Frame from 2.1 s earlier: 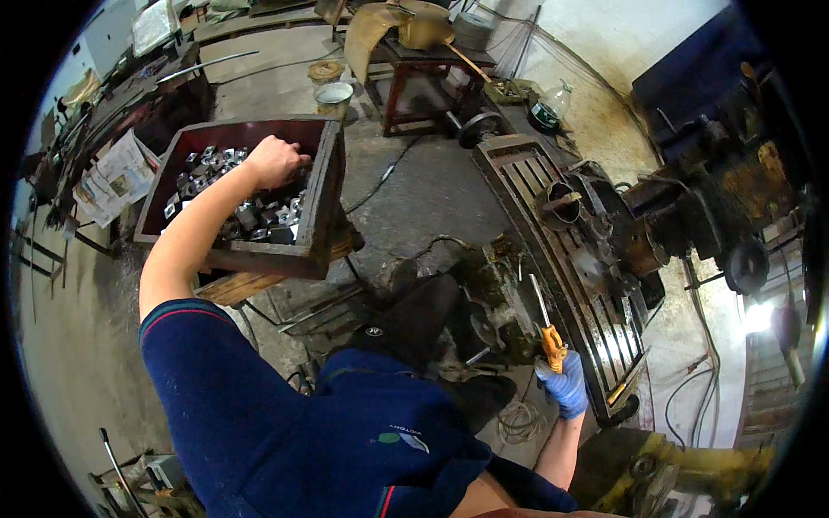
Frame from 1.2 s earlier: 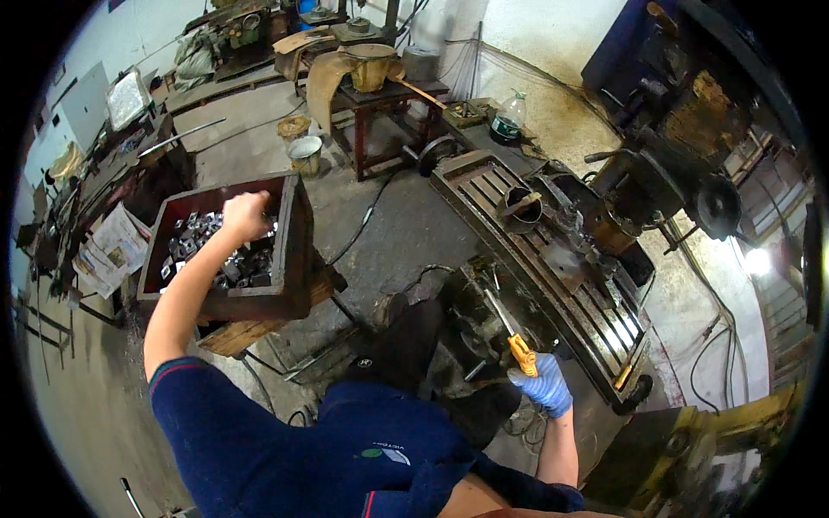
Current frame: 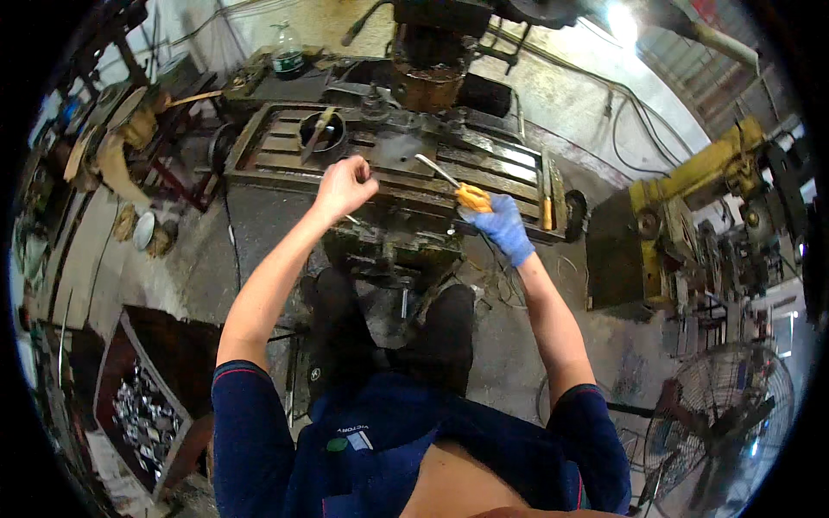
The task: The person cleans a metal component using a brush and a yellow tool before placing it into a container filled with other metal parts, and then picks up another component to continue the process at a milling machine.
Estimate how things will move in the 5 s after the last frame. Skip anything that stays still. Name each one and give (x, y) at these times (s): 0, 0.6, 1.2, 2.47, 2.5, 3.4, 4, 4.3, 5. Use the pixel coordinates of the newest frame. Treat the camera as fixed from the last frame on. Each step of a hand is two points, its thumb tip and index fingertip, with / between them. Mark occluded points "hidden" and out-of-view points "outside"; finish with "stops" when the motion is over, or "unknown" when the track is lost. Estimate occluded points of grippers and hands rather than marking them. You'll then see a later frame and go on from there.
yellow-handled file: (460, 188) (457, 223) stops
long machine feed lever: (693, 28) (693, 28) (693, 28) (652, 97) (648, 97) (628, 117) (617, 124) (606, 115) (630, 111)
small square metal component: (367, 174) (409, 142) (418, 128) (417, 129) (416, 130) (411, 150) (367, 162) (269, 225) (136, 350)
left hand: (373, 185)/(364, 183) (405, 153)/(405, 145) (417, 139)/(416, 131) (416, 134)/(407, 127) (414, 135)/(404, 129) (409, 159)/(412, 148) (358, 175)/(368, 161) (260, 202)/(271, 177) (147, 360)/(140, 346)
right hand: (461, 217)/(465, 210) (477, 239)/(480, 239) (540, 271)/(535, 271) (726, 163)/(695, 157) (720, 166)/(690, 160) (679, 193)/(650, 190) (654, 203)/(626, 200) (643, 200)/(618, 197) (667, 164)/(663, 149)

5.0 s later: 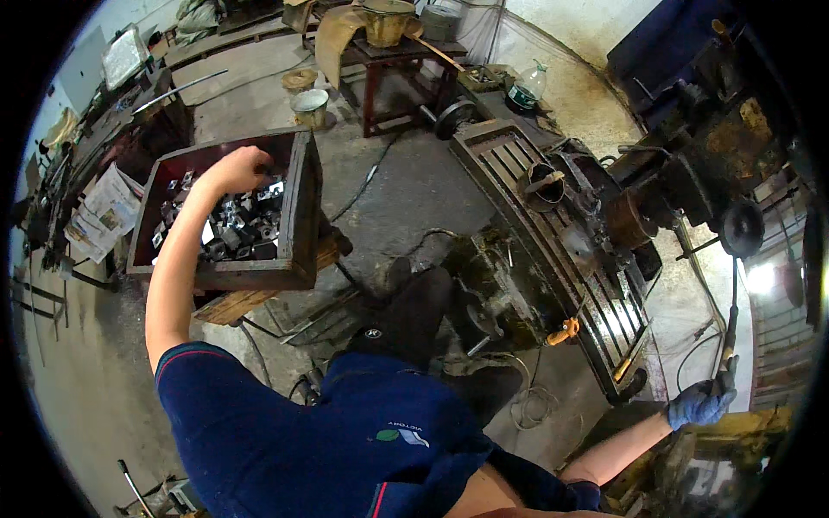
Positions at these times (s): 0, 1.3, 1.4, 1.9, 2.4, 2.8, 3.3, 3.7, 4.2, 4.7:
yellow-handled file: (566, 332) (566, 332) (566, 332) (581, 329) (599, 309) (601, 264) (564, 344) (602, 322) (579, 321) (579, 321)
long machine feed lever: (731, 332) (782, 312) stops
small square metal component: hidden (238, 121) (300, 124) (526, 270) (512, 276) (496, 278) (536, 284) (587, 251) (582, 239) (594, 239)
left hand: (264, 185)/(268, 169) (237, 124)/(243, 110) (286, 135)/(296, 110) (519, 265)/(533, 261) (510, 269)/(519, 270) (496, 268)/(503, 269) (546, 279)/(545, 284) (579, 252)/(589, 249) (575, 242)/(583, 237) (587, 243)/(592, 237)
right hand: (725, 379)/(730, 369) (607, 368)/(604, 363) (570, 358)/(568, 355) (559, 331)/(565, 332) (584, 330)/(597, 334) (589, 283)/(595, 294) (559, 371)/(566, 372) (582, 328)/(584, 326) (563, 348)/(567, 353) (629, 379)/(628, 379)

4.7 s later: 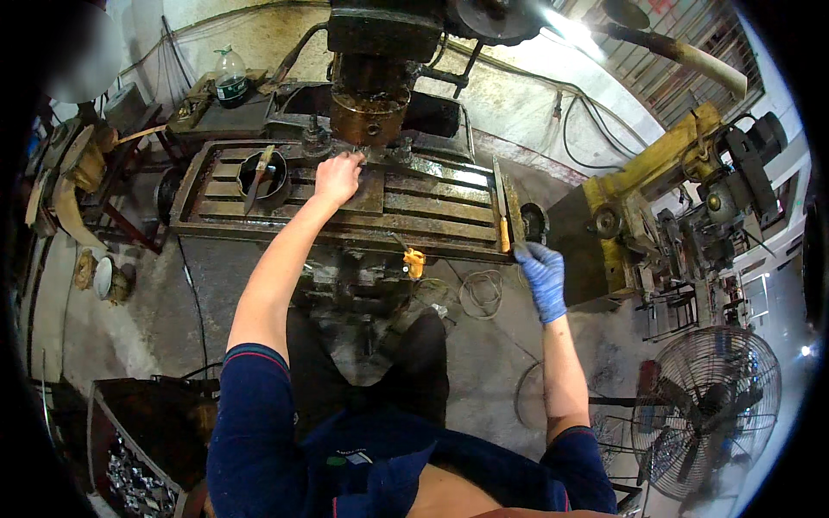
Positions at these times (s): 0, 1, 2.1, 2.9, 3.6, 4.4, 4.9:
wooden-handled brush: (258, 177) (258, 177) (258, 177) (287, 169) (340, 162) (257, 159) (260, 171)
long machine feed lever: (667, 48) (619, 124) (598, 134) (607, 132) (593, 141) (575, 154) (591, 155)
left hand: (359, 169)/(358, 159) (357, 166)/(349, 155) (345, 168)/(338, 155) (266, 186)/(269, 179) (330, 171)/(330, 166) (244, 181)/(243, 171) (247, 196)/(239, 178)
right hand: (516, 251)/(517, 248) (695, 194)/(666, 166) (655, 211)/(629, 188) (666, 207)/(639, 187) (647, 218)/(619, 201) (614, 230)/(586, 225) (630, 224)/(602, 215)

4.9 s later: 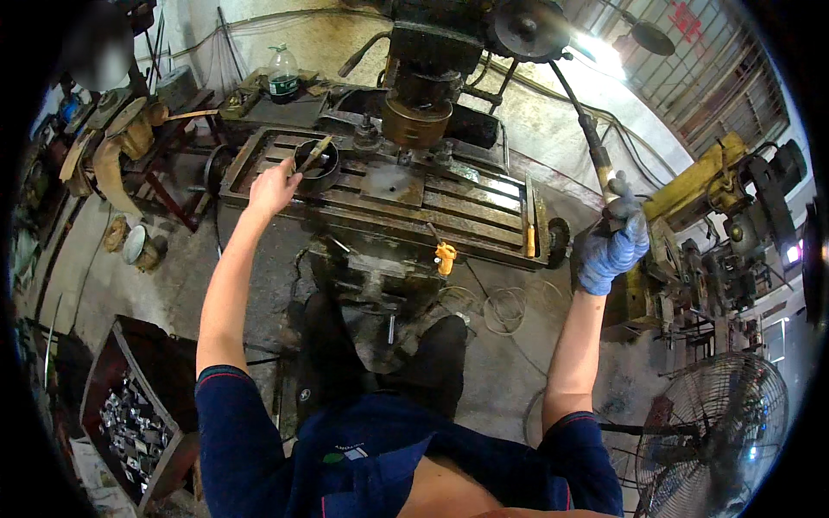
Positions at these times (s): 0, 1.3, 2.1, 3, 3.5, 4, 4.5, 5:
yellow-handled file: (442, 247) (442, 247) (442, 247) (445, 233) (423, 180) (429, 255) (461, 227) (439, 249)
long machine feed lever: (597, 149) (664, 75) hidden (673, 57) stops
small square metal component: hidden hidden hidden (248, 288) (322, 268) (344, 253) (394, 182) (395, 176)
left hand: (298, 176)/(291, 160) (119, 379)/(112, 368) (126, 357)/(127, 358) (229, 288)/(239, 270) (327, 282)/(329, 259) (355, 262)/(352, 246) (393, 193)/(393, 177) (387, 186)/(391, 169)
right hand: (637, 217)/(613, 211) (714, 106)/(720, 95) (484, 275)/(478, 273) (445, 263)/(460, 240) (429, 204)/(444, 206) (445, 291)/(457, 288) (457, 246)/(458, 242) (456, 269)/(461, 268)

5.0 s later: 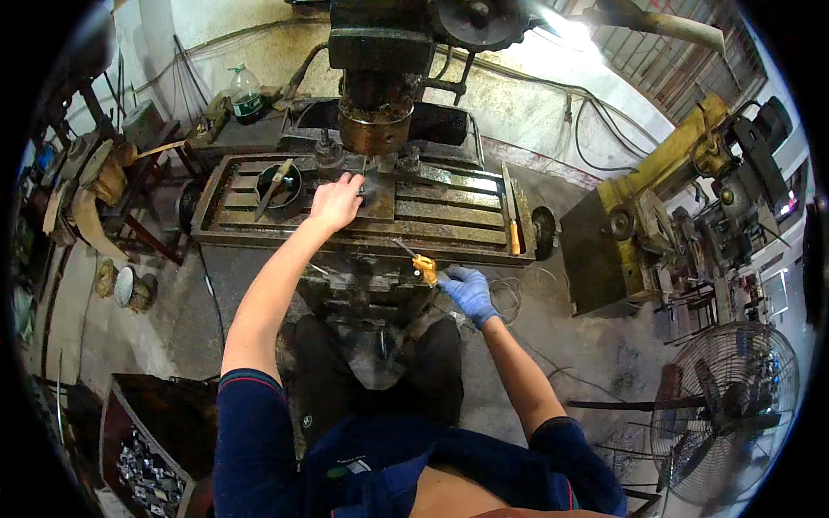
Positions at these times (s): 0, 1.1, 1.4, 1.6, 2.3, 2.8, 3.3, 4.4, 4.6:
wooden-handled brush: (273, 188) (273, 188) (273, 188) (273, 188) (271, 182) (338, 163) (352, 174) (361, 188) (359, 186)
long machine feed lever: (648, 22) (624, 59) (592, 128) (593, 119) (590, 121) (589, 125) (578, 136) (572, 141) (580, 135)
small square metal component: (364, 189) (363, 168) (369, 166) (367, 166) hidden hidden hidden hidden hidden
left hand: (357, 200)/(359, 182) (362, 177)/(353, 169) (373, 174)/(358, 173) (366, 175)/(356, 166) (263, 207)/(261, 187) (333, 169)/(333, 165) (342, 182)/(344, 178) (342, 200)/(344, 193) (342, 201)/(343, 194)
right hand: (440, 277)/(446, 274) (731, 113)/(709, 78) (665, 207)/(640, 201) (664, 193)/(636, 188) (653, 192)/(629, 184) (651, 201)/(625, 190) (638, 211)/(610, 215) (621, 217)/(595, 207) (636, 212)/(609, 215)

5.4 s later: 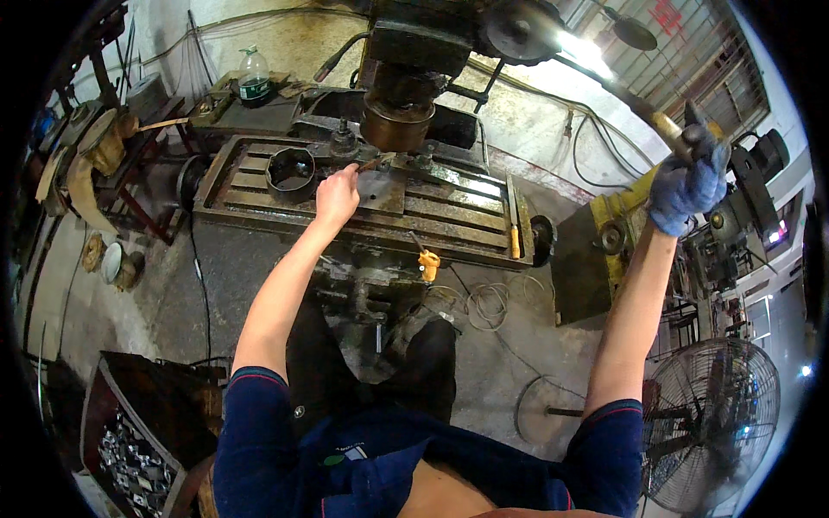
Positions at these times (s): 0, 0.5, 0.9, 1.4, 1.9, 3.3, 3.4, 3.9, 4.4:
yellow-handled file: (425, 255) (425, 255) (425, 255) (444, 241) (401, 199) (398, 321) (401, 322) (383, 329) (357, 326)
wooden-handled brush: (368, 166) (312, 161) (280, 167) stops
long machine feed lever: (644, 109) (656, 79) (656, 79) (656, 79) (656, 79) (656, 79) (656, 79) hidden hidden
small square metal component: hidden hidden hidden hidden (297, 264) (334, 272) (332, 270) (111, 251) (104, 421)
left hand: (355, 175)/(354, 167) (296, 181)/(297, 167) (274, 200)/(270, 177) (243, 245)/(232, 231) (293, 266)/(295, 248) (334, 267)/(341, 258) (332, 264)/(340, 256) (114, 266)/(114, 238) (111, 438)/(101, 416)
right hand: (695, 140)/(691, 127) (551, 248)/(547, 243) (432, 270)/(430, 266) (427, 269)/(440, 253) (409, 225)/(424, 222) (396, 345)/(412, 338) (399, 345)/(414, 337) (401, 357)/(407, 348) (384, 345)/(398, 339)

